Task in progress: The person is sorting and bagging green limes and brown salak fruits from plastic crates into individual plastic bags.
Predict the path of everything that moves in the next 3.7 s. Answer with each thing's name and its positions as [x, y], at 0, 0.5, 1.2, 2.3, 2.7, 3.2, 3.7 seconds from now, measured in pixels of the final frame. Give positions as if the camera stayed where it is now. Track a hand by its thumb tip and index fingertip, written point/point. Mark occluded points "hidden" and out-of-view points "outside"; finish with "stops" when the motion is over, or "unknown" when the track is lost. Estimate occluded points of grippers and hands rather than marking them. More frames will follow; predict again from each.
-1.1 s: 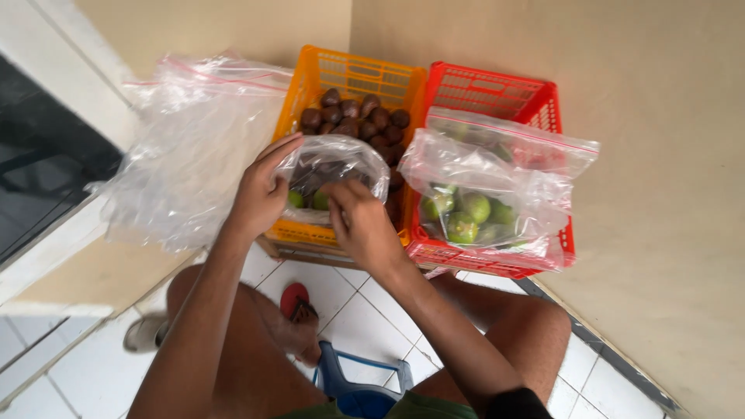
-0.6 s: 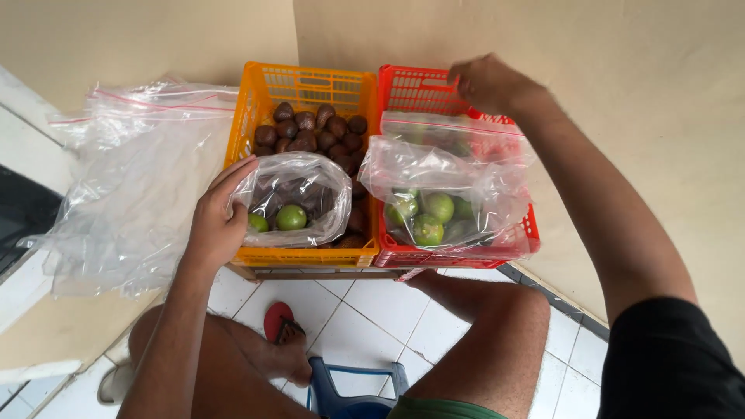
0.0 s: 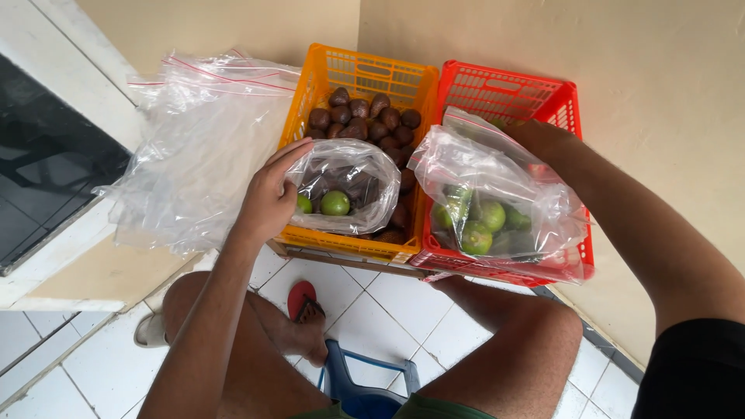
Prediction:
green lime: hidden [552, 22] [309, 185] stops
right hand: [507, 132]/[503, 123] [542, 32]/[584, 15] [316, 200]/[308, 169] [535, 170]/[518, 179] [500, 118]/[494, 123] [546, 168]/[502, 130] [576, 159]/[546, 125]

